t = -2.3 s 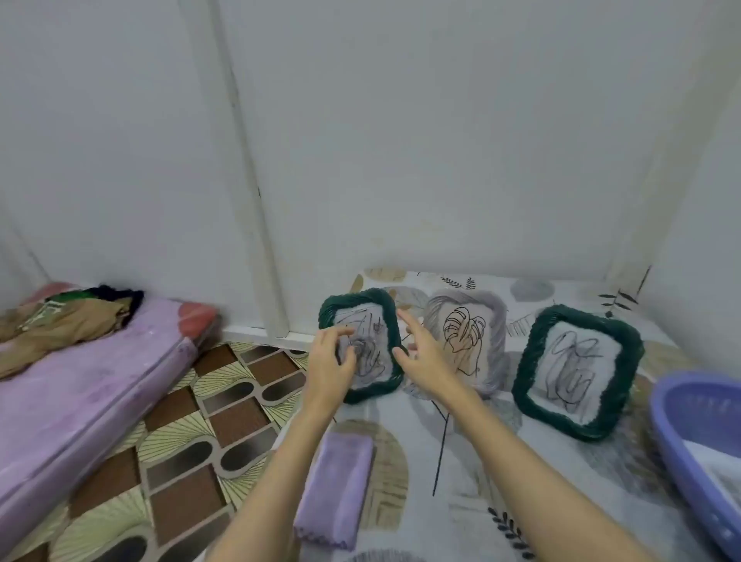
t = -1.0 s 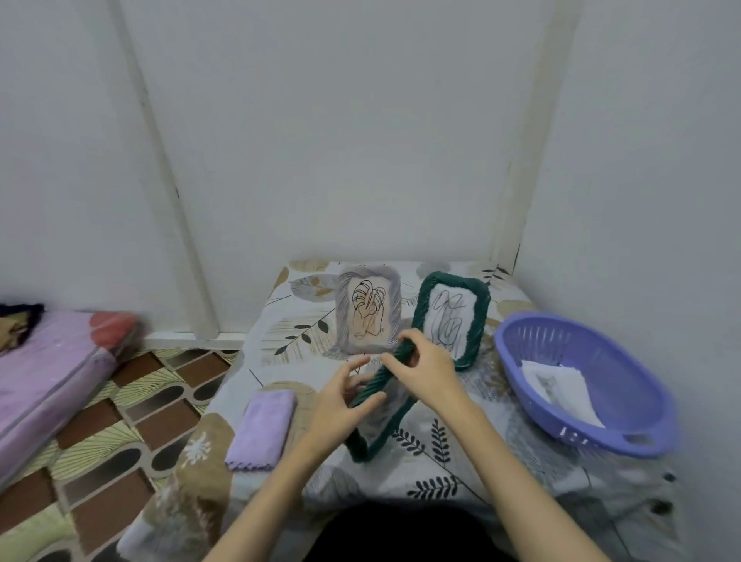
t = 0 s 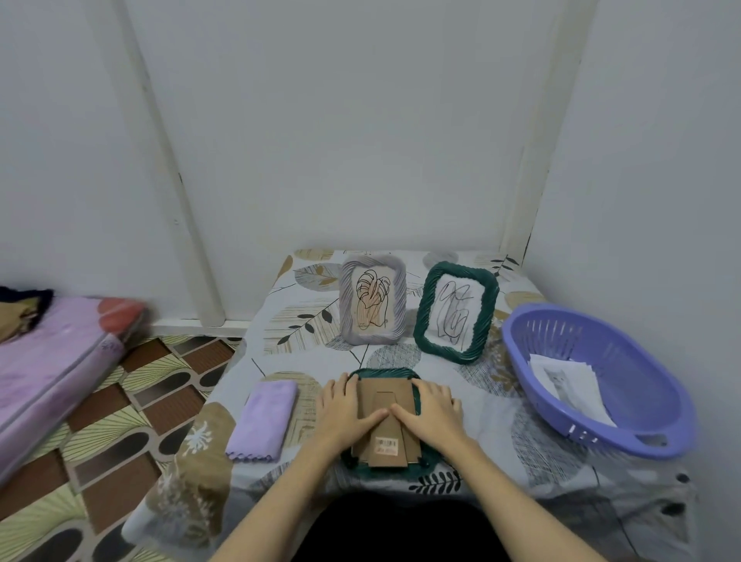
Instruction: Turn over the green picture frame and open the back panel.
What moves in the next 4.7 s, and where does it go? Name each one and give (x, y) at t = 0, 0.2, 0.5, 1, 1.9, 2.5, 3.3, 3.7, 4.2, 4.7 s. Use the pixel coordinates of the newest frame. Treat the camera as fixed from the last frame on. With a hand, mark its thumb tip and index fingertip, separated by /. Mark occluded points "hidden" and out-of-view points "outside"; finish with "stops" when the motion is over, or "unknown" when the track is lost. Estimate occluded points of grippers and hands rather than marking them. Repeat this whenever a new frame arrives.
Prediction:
brown cardboard back panel: (388, 419) (387, 421) (386, 420) (388, 415) (387, 413) (388, 412) (394, 397) (367, 389) (309, 406) (324, 414)
left hand: (386, 405)/(353, 369) (389, 410)/(359, 375) (390, 412)/(360, 371) (391, 404)/(362, 365) (371, 472)/(368, 453) (376, 472)/(370, 448) (373, 422)/(361, 388) (352, 410)/(340, 371) (295, 421)/(286, 390) (347, 396)/(336, 384)
right hand: (390, 401)/(411, 374) (394, 402)/(408, 374) (397, 400)/(410, 370) (396, 394)/(409, 365) (415, 472)/(414, 452) (414, 466)/(413, 445) (389, 433)/(405, 418) (396, 412)/(395, 400) (449, 414)/(444, 393) (429, 409)/(438, 392)

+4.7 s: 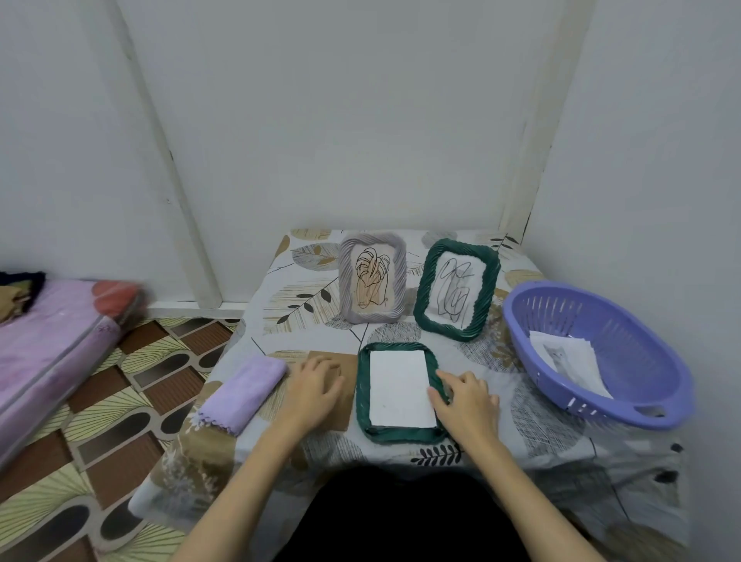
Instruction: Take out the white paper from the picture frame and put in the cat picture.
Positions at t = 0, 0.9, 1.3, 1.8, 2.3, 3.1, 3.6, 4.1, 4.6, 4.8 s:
white paper sheet: (401, 388) (399, 386) (402, 383) (445, 359) (517, 378) (521, 383) stops
cat picture: (568, 363) (568, 363) (568, 363) (568, 363) (568, 363) (563, 368) (559, 361) (528, 326) (455, 346) (419, 359)
left hand: (349, 373)/(337, 361) (389, 399)/(380, 359) (386, 395)/(394, 357) (432, 371)/(434, 333) (510, 403)/(497, 359) (538, 349)/(515, 313) (537, 354)/(512, 317) (519, 299)/(521, 280) (436, 356)/(442, 315) (407, 369)/(411, 329)
right hand: (431, 384)/(439, 368) (409, 404)/(412, 376) (405, 402)/(411, 380) (523, 372)/(517, 343) (561, 356)/(547, 326) (569, 357)/(578, 336) (596, 369)/(608, 367) (511, 368)/(518, 330) (480, 334)/(482, 316) (445, 353)/(445, 325)

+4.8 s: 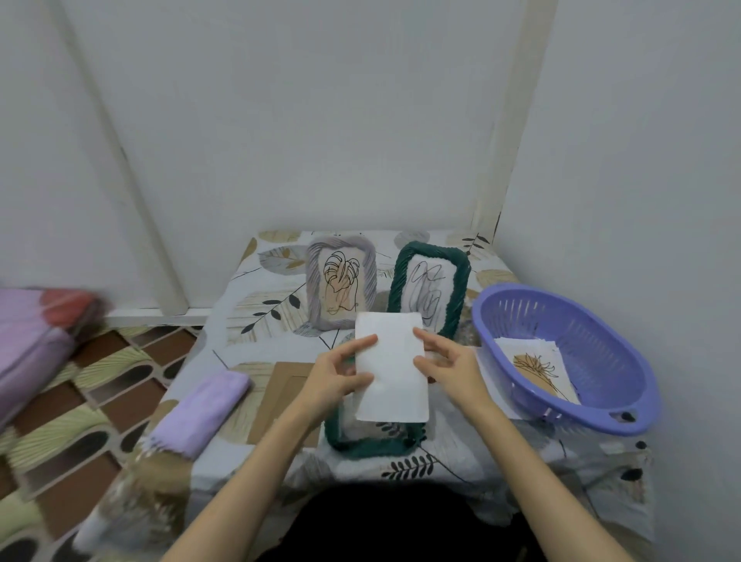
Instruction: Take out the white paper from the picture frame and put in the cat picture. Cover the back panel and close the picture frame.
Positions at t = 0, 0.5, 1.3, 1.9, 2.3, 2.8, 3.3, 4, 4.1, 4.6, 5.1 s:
brown cardboard back panel: (286, 401) (286, 401) (286, 401) (286, 401) (286, 401) (289, 406) (279, 382) (375, 380) (378, 380) (378, 387) (386, 392)
cat picture: (390, 366) (369, 395) (371, 401) (370, 400) stops
left hand: (375, 380)/(379, 338) (353, 421)/(350, 367) (352, 436)/(350, 376) (355, 436)/(349, 370) (352, 430)/(348, 369) (312, 391)/(289, 368) (294, 368)/(269, 331) (361, 360)/(352, 332) (342, 361)/(336, 331) (350, 411)/(341, 361) (355, 418)/(347, 368)
right hand: (415, 362)/(415, 331) (384, 393)/(382, 357) (384, 399)/(379, 373) (379, 425)/(378, 375) (379, 424)/(382, 364) (381, 425)/(382, 365) (382, 423)/(381, 367) (395, 378)/(401, 349) (401, 380)/(408, 351) (397, 384)/(403, 353) (405, 389)/(409, 358)

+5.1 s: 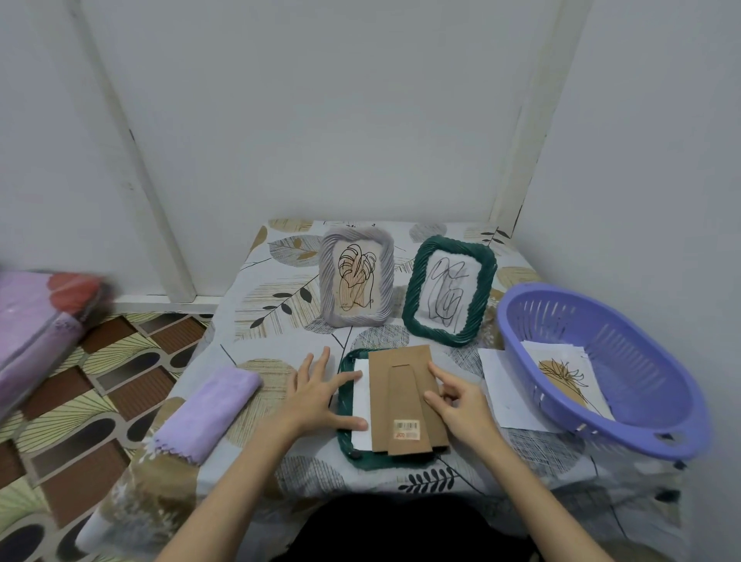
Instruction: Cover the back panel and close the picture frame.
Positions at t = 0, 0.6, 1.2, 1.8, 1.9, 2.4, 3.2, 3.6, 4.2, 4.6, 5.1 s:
brown cardboard back panel: (405, 399) (394, 403) (386, 403) (387, 405) (387, 406) stops
left hand: (372, 427)/(362, 369) (367, 424)/(359, 367) (367, 425)/(359, 364) (384, 417)/(367, 363) (387, 419)/(374, 362) (382, 421)/(374, 366) (383, 422)/(375, 366) (378, 398)/(359, 352) (380, 400)/(362, 357) (376, 398)/(370, 351) (409, 460)/(385, 391)
right hand: (424, 395)/(429, 361) (410, 390)/(412, 363) (405, 388)/(406, 361) (407, 400)/(407, 369) (406, 400)/(407, 369) (409, 370)/(413, 347) (402, 376)/(407, 356) (402, 378)/(408, 353) (401, 378)/(407, 353) (409, 380)/(410, 361) (422, 458)/(410, 424)

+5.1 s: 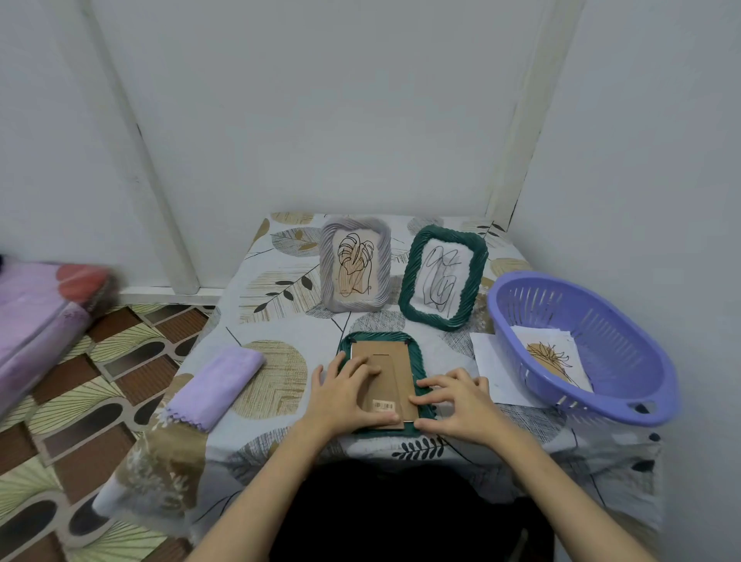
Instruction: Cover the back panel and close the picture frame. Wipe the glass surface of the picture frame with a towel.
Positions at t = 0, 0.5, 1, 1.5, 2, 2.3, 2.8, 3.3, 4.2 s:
green picture frame: (383, 382) (383, 382) (383, 382) (383, 382) (383, 383) (386, 373) (410, 359) (380, 373) (376, 382)
cat picture: hidden hidden hidden hidden hidden hidden (406, 357) (379, 370) (374, 379)
left hand: (402, 426)/(381, 369) (398, 421)/(381, 366) (359, 428)/(362, 391) (359, 418)/(363, 391) (359, 415)/(360, 382) (342, 351)/(339, 338) (377, 348)/(373, 332) (342, 387)/(332, 349) (238, 365)/(242, 353)
right hand: (413, 424)/(404, 398) (412, 408)/(405, 396) (400, 414)/(391, 389) (398, 415)/(390, 392) (398, 415)/(390, 390) (395, 391)/(390, 377) (440, 362)/(447, 322) (402, 401)/(416, 367) (395, 411)/(418, 402)

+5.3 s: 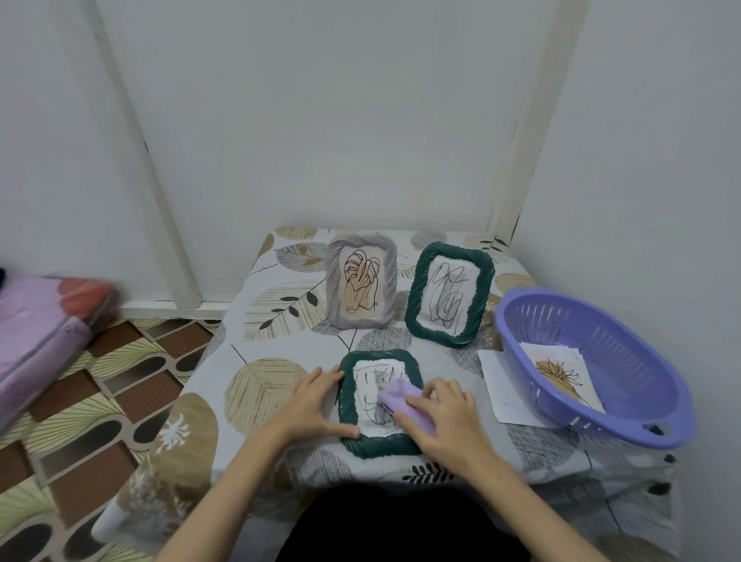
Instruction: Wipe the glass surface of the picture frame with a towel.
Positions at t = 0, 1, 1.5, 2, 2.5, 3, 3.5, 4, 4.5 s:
lilac towel: (408, 406) (368, 384) (375, 381) (374, 373) (366, 395) (377, 406) (367, 387) (368, 400) (381, 424)
left hand: (365, 433)/(345, 368) (361, 437)/(347, 361) (363, 440)/(346, 363) (360, 435)/(347, 372) (360, 454)/(346, 372) stops
right hand: (396, 417)/(402, 404) (356, 392)/(360, 372) (373, 383)/(369, 366) (372, 370)/(369, 357) (362, 402)/(354, 391) (377, 401)/(368, 391) (362, 381)/(350, 367) (366, 393)/(350, 383) (384, 423)/(372, 415)

